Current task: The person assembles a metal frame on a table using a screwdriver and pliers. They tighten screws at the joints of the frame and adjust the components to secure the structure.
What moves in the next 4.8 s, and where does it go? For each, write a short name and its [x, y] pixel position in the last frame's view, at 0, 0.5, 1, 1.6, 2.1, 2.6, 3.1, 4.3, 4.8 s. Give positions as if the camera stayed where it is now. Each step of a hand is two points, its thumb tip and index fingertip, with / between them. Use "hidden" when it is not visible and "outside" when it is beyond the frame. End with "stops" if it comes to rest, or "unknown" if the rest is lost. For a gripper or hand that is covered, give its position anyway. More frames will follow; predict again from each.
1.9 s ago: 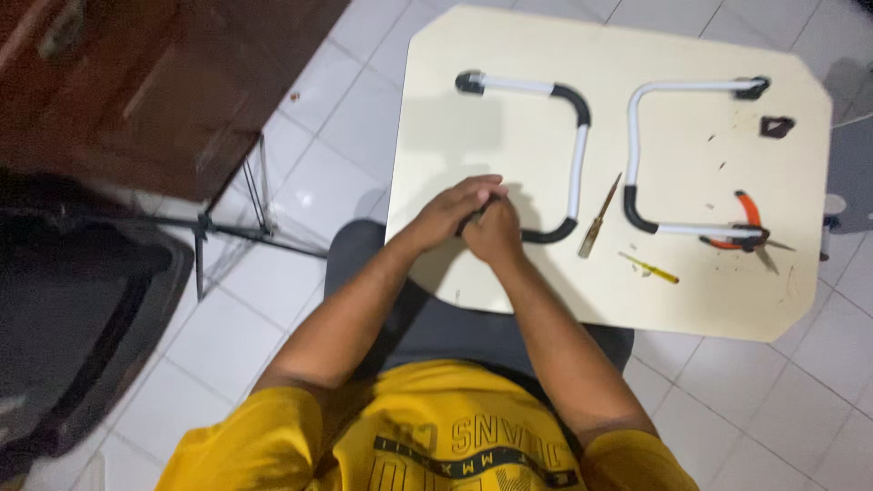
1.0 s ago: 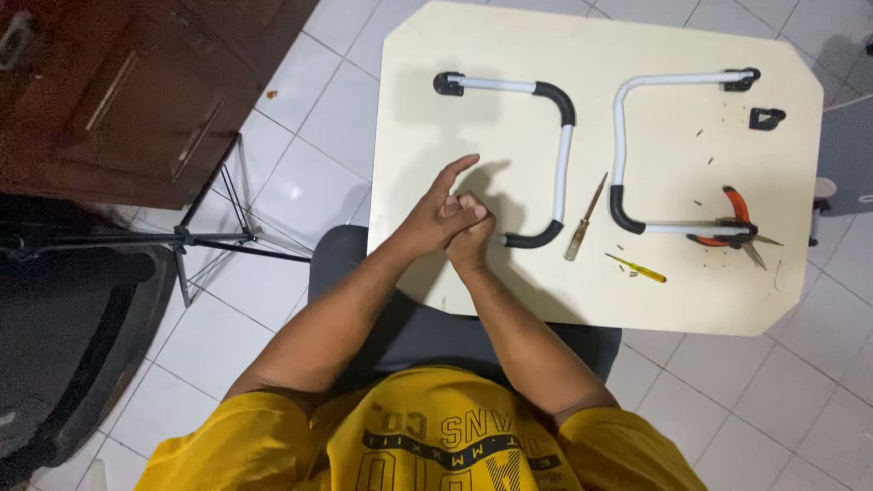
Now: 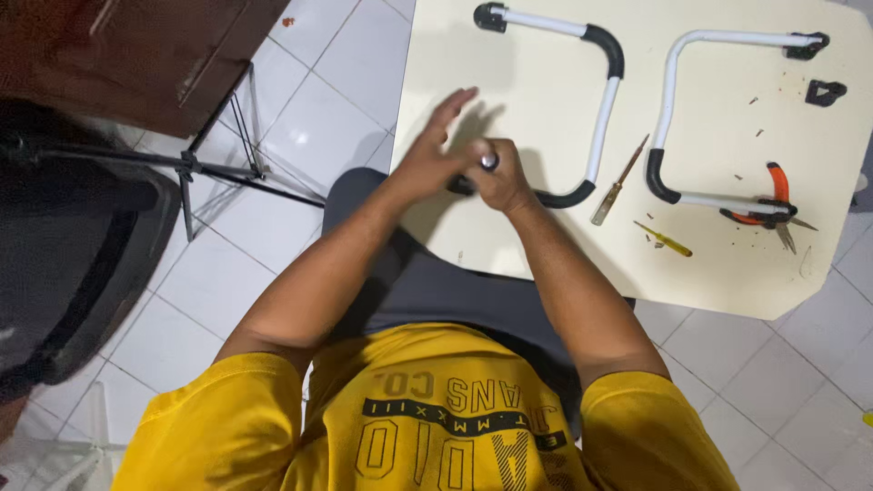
blue-handled screwdriver: [488, 162] [498, 167] [465, 153] hidden hidden [467, 152] hidden hidden [474, 149]
left hand: [478, 149]/[466, 93] [435, 184]/[398, 122] [442, 182]/[436, 140] [447, 184]/[414, 115] [445, 185]/[410, 117] [444, 184]/[410, 116] [444, 184]/[410, 116] [441, 181]/[398, 108] [432, 163]/[417, 125]
right hand: [471, 163]/[477, 170] [508, 169]/[513, 164] [493, 149]/[493, 146] [495, 154]/[498, 154] [476, 159]/[479, 153] [502, 140]/[502, 139] [497, 148]/[496, 145] [476, 155]/[483, 150] [484, 153]/[494, 154]

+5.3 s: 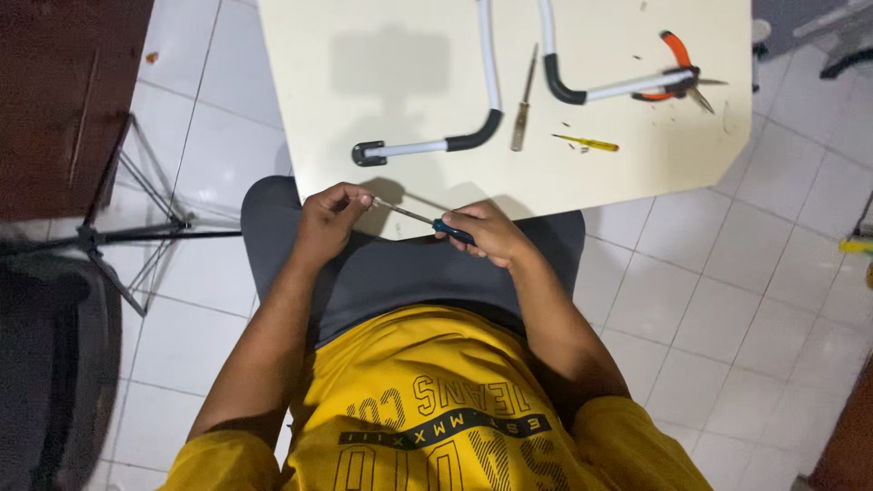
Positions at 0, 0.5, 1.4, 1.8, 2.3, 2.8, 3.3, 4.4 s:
blue-handled screwdriver: [428, 221] [429, 222] [441, 220] [444, 226] [528, 123] [512, 107] stops
small yellow screwdriver: [588, 142] [588, 142] [588, 142] [588, 142] [588, 142] [564, 136] [567, 134] hidden
left hand: [367, 198]/[370, 198] [366, 187]/[372, 193] [397, 180]/[401, 174] [376, 177]/[381, 175] [345, 162]/[323, 138] [362, 179]/[328, 129] [361, 177]/[328, 128] [358, 175]/[344, 140]
right hand: [445, 216]/[441, 232] [446, 221]/[436, 237] [461, 215]/[447, 239] [460, 216]/[450, 235] [525, 153]/[530, 141] [572, 144]/[575, 127] [571, 143]/[576, 139] [373, 153]/[377, 142]

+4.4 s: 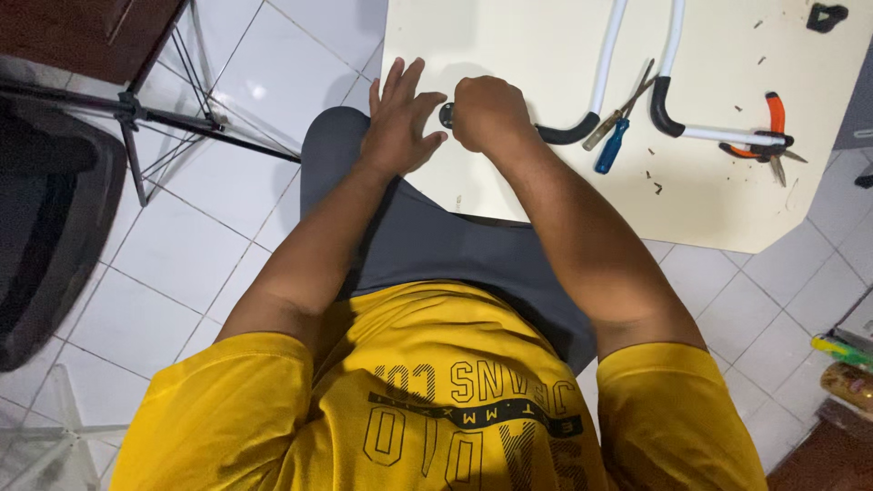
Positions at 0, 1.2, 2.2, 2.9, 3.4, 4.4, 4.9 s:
small yellow screwdriver: hidden hidden hidden [452, 117] [467, 136] [506, 185] [513, 192]
left hand: [443, 140]/[441, 98] [450, 136]/[403, 52] [449, 142]/[405, 53] [447, 141]/[405, 50] [446, 141]/[402, 50] [491, 176]/[494, 161] [501, 179]/[496, 166]
right hand: [468, 122]/[475, 112] [466, 114]/[481, 113] [466, 119]/[473, 112] [480, 124]/[483, 119] [480, 127]/[475, 118] [513, 197]/[497, 194] [520, 206]/[498, 204]

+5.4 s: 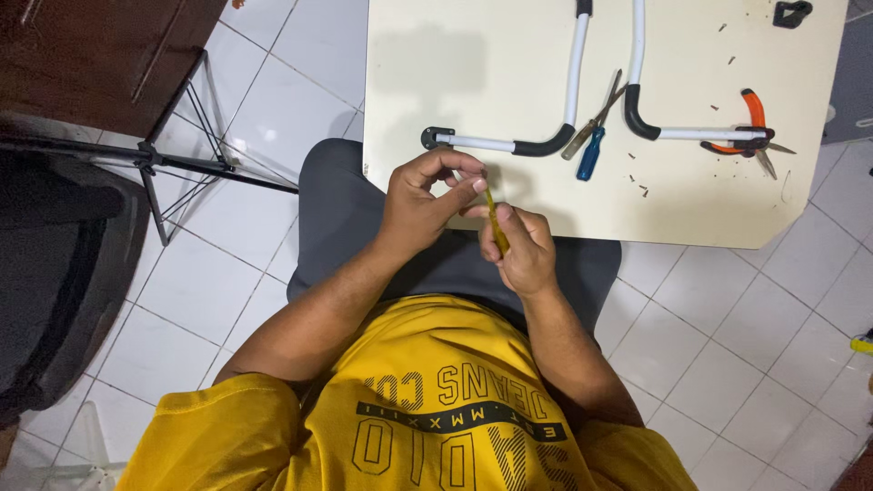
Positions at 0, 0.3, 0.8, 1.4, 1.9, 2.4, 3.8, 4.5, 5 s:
blue-handled screwdriver: [597, 134] [597, 134] [597, 134] [597, 134] [597, 134] [597, 134] [597, 134] [591, 130] [505, 149]
small yellow screwdriver: [494, 218] [479, 198] [561, 188] [625, 164] [621, 156] stops
left hand: [480, 184]/[479, 171] [457, 171]/[456, 164] [410, 165]/[381, 108] [434, 171]/[428, 120] [449, 175]/[406, 96] [450, 178]/[406, 97] [437, 155]/[432, 123] stops
right hand: [509, 204]/[471, 216] [498, 204]/[468, 218] [554, 202]/[549, 204] [616, 183]/[637, 167] [455, 153]/[462, 136] [436, 162]/[457, 153] [608, 147]/[609, 149] [580, 156]/[592, 156] [515, 161]/[529, 155]

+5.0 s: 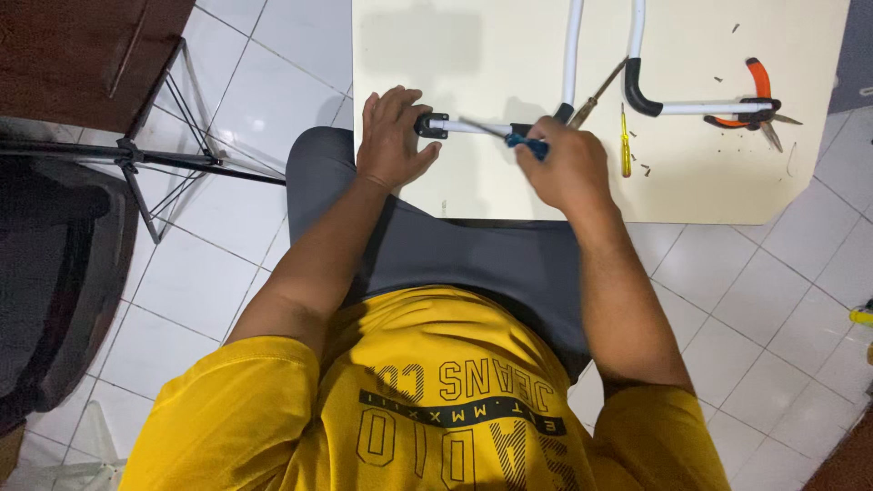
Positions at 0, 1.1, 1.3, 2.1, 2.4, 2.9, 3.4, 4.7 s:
blue-handled screwdriver: [510, 138] [461, 117] [511, 120] [604, 160] [610, 126] [654, 119] [635, 193] [681, 170]
cream folding table with metal legs: [595, 65] [595, 65] [595, 65] [591, 52] [568, 40] [573, 51] [580, 45] [579, 83]
left hand: [436, 148]/[427, 112] [434, 151]/[425, 114] [420, 137]/[410, 98] [378, 67]/[357, 82] [371, 82]/[346, 98] [402, 126]/[384, 138] [370, 52]/[379, 62] [379, 86]/[363, 92]
right hand: [520, 149]/[534, 142] [480, 117]/[494, 110] [515, 139]/[528, 140] [596, 174]/[595, 179] [604, 140]/[601, 149] [646, 135]/[640, 141] [615, 187]/[613, 200] [660, 171]/[664, 185]

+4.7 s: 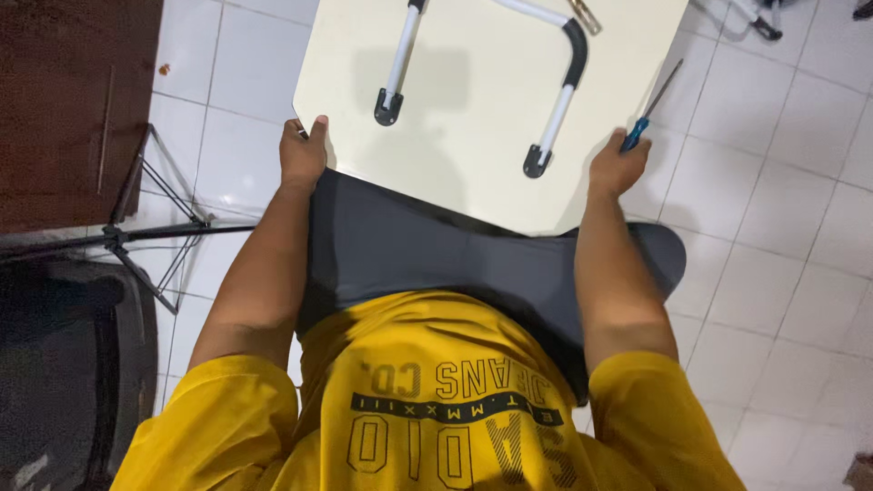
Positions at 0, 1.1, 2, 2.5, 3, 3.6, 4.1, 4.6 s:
blue-handled screwdriver: [645, 117] [441, 151] [415, 135] [421, 130] [402, 127] [384, 115] [369, 100] [429, 121]
cream folding table with metal legs: [505, 61] [469, 63] stops
left hand: [322, 117]/[312, 127] [399, 164]/[357, 102] [397, 159]/[353, 103] [397, 160]/[354, 102] [397, 159]/[355, 101] [399, 159]/[358, 101] [398, 159]/[359, 100] [396, 159]/[373, 107]
right hand: [622, 124]/[632, 137] [452, 164]/[461, 144] [401, 139]/[419, 129] [406, 130]/[423, 121] [387, 130]/[404, 113] [369, 122]/[387, 109] [351, 107]/[377, 91] [438, 112]/[448, 110]

